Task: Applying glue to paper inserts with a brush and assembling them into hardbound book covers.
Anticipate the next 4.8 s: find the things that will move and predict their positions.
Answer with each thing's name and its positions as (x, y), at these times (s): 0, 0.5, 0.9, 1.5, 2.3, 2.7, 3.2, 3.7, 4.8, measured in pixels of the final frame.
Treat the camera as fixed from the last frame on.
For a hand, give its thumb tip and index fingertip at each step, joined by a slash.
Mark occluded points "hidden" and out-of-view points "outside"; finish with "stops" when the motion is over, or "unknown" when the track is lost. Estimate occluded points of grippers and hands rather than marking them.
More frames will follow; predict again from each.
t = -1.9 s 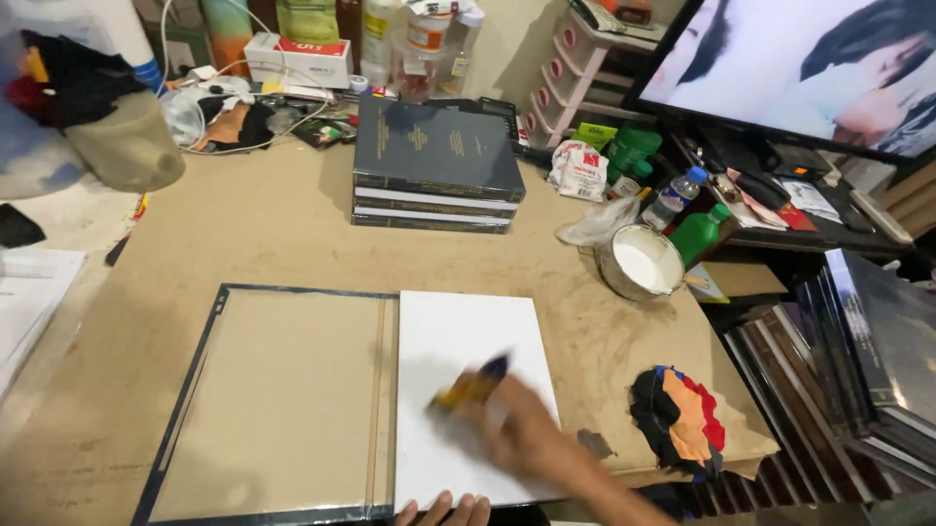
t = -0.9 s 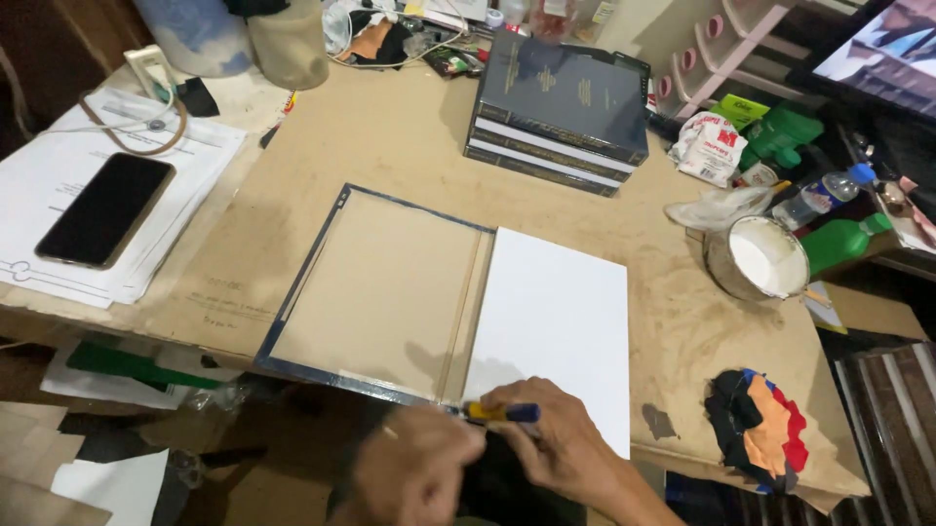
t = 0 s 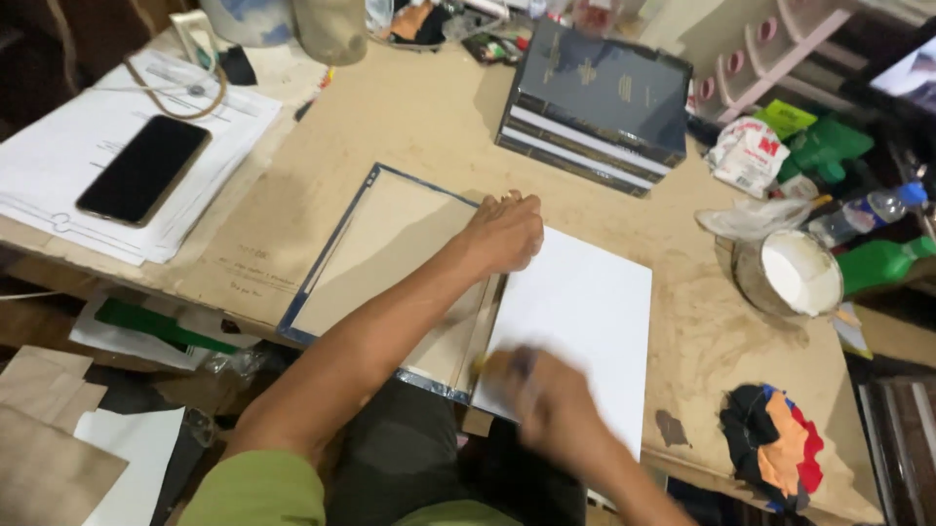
yellow and blue handled glue brush: (500, 365) (506, 406) (522, 326) (554, 436) (575, 298) (630, 363) (643, 445) (608, 393) (783, 406)
left hand: (529, 242)/(528, 245) (511, 240)/(524, 251) (513, 235)/(526, 239) (515, 240)/(530, 252) (532, 241)/(544, 238) (535, 245)/(546, 244) (540, 246)/(543, 245) (537, 247)/(536, 246) (548, 424)/(543, 399)
right hand: (499, 374)/(499, 367) (519, 415)/(498, 394) (526, 335)/(513, 327) (553, 440)/(540, 427) (573, 304)/(568, 300) (624, 361)/(605, 362) (628, 447)/(610, 444) (591, 396)/(590, 407) (752, 408)/(769, 393)

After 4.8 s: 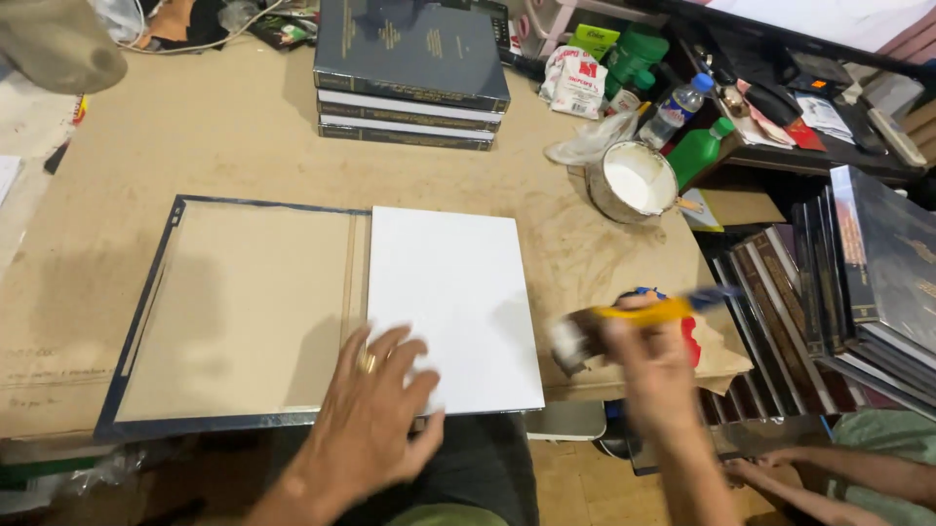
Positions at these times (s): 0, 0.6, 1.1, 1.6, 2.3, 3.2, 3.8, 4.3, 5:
yellow and blue handled glue brush: (639, 314) (525, 321) (447, 364) (435, 319) (466, 179) (475, 232) (578, 263) (527, 253) (693, 168)
left hand: (439, 409)/(428, 386) (418, 427)/(412, 400) (420, 426)/(411, 400) (438, 424)/(408, 403) (385, 403)/(395, 411) (445, 435)/(401, 412) (434, 437)/(411, 407) (437, 436)/(412, 400) (257, 310)/(251, 283)
right hand: (615, 325)/(627, 306) (540, 328)/(514, 325) (457, 368)/(451, 366) (446, 326)/(438, 323) (457, 198)/(455, 188) (466, 250)/(461, 243) (549, 296)/(554, 280) (507, 260)/(514, 258) (657, 170)/(661, 168)

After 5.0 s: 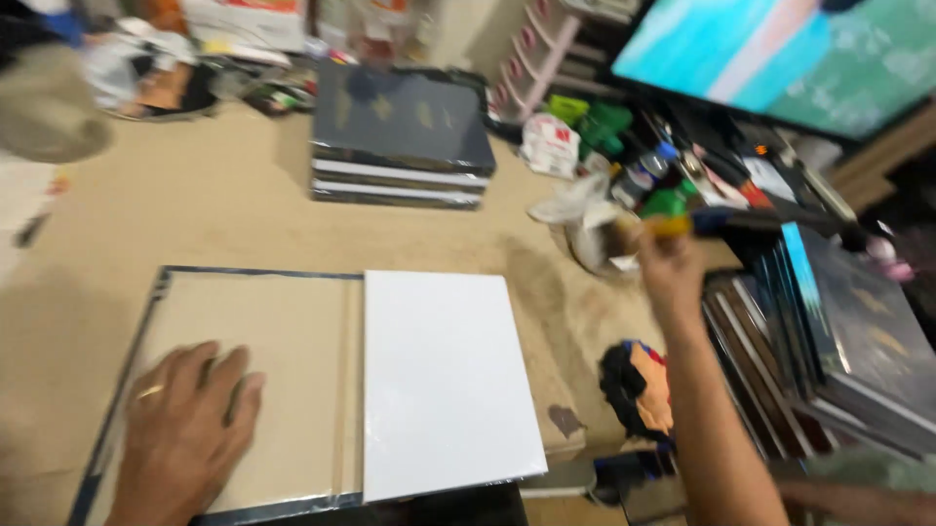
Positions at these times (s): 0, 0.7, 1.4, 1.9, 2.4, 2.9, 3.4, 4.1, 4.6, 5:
yellow and blue handled glue brush: (665, 228) (657, 202) (658, 248) (341, 291) (341, 271) (345, 494) (443, 320) (339, 353) (393, 360) (343, 275)
left hand: (253, 383)/(247, 355) (255, 373)/(251, 360) (256, 378)/(250, 365) (257, 379)/(247, 363) (232, 382)/(227, 373) (235, 382)/(228, 375) (243, 379)/(234, 369) (243, 382)/(237, 370) stops
right hand: (634, 230)/(637, 228) (631, 206)/(641, 213) (629, 253)/(626, 265) (351, 300)/(347, 297) (344, 294)/(349, 293) (367, 502)/(360, 498) (447, 326)/(437, 304) (352, 361)/(359, 357) (387, 381)/(386, 365) (350, 304)/(349, 288)

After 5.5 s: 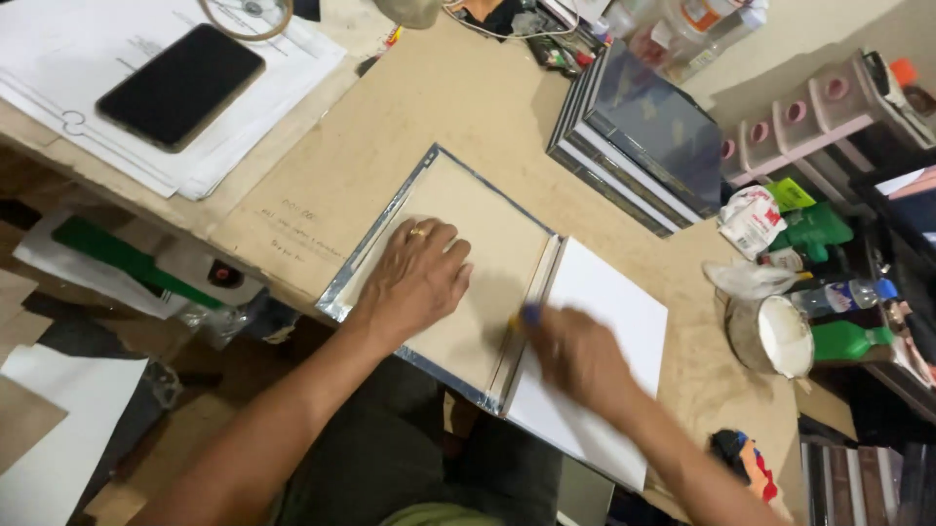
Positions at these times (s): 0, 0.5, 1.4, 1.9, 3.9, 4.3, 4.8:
yellow and blue handled glue brush: (521, 320) (689, 304) (578, 400) (812, 398) (814, 410) stops
dark hardbound book with white pages: (522, 324) (522, 324) (522, 324) (522, 324) (495, 318) (511, 327) (479, 332)
left hand: (466, 266)/(463, 252) (470, 269)/(468, 256) (471, 266)/(468, 236) (417, 206)/(381, 167) unknown
right hand: (537, 336)/(533, 329) (659, 305)/(662, 299) (583, 408)/(580, 421) (817, 405)/(808, 392) (692, 438)/(654, 407) (655, 410)/(629, 405) (688, 396)/(667, 384)

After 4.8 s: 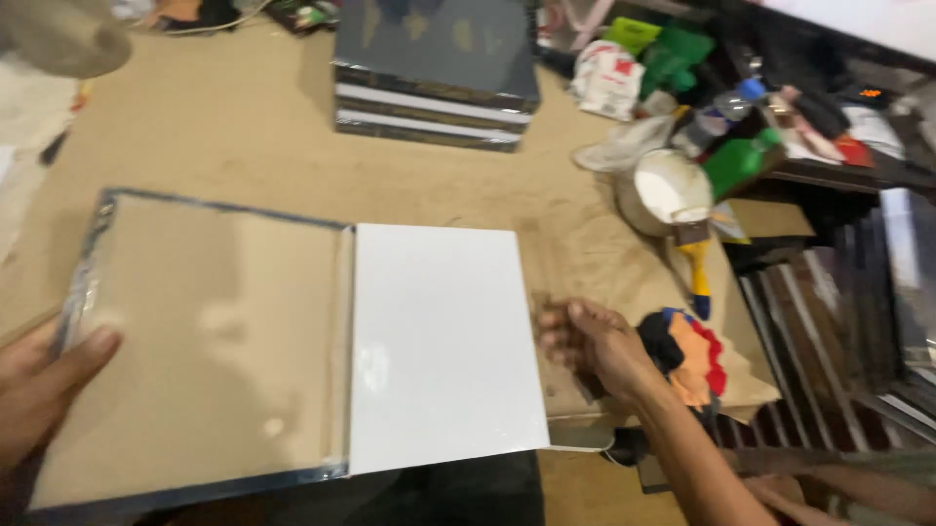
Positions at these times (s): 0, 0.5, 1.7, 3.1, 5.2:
yellow and blue handled glue brush: (696, 259) (718, 237) (689, 243) (698, 260) (698, 260)
dark hardbound book with white pages: (345, 351) (333, 346) (333, 346) (332, 344) (387, 315)
left hand: (119, 336)/(141, 320) (191, 322)/(200, 306) (105, 295)/(81, 311) (83, 304)/(120, 274) (316, 478)/(325, 346)
right hand: (575, 305)/(556, 301) (731, 235)/(725, 251) (696, 254)/(680, 248) (518, 329)/(494, 328) unknown

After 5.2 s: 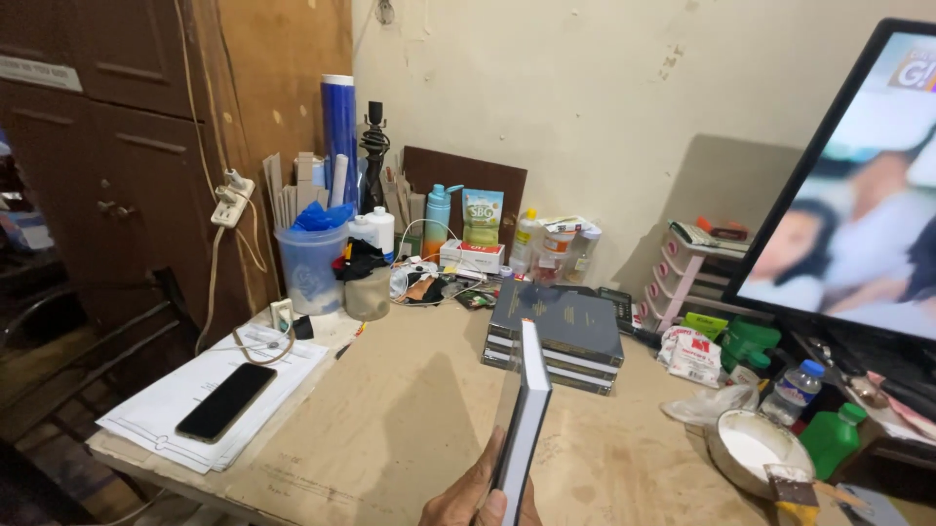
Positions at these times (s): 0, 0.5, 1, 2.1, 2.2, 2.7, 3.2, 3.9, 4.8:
dark hardbound book with white pages: (522, 424) (498, 421) (499, 416) (471, 390) (468, 389) (479, 421) outside outside (530, 484)
left hand: (486, 473)/(497, 425) (489, 470)/(474, 435) (488, 464)/(492, 418) (473, 371)/(470, 333) (470, 372)/(468, 335) (471, 422)/(459, 392) outside/(571, 523) (453, 519)/(467, 504) (507, 410)/(452, 390)

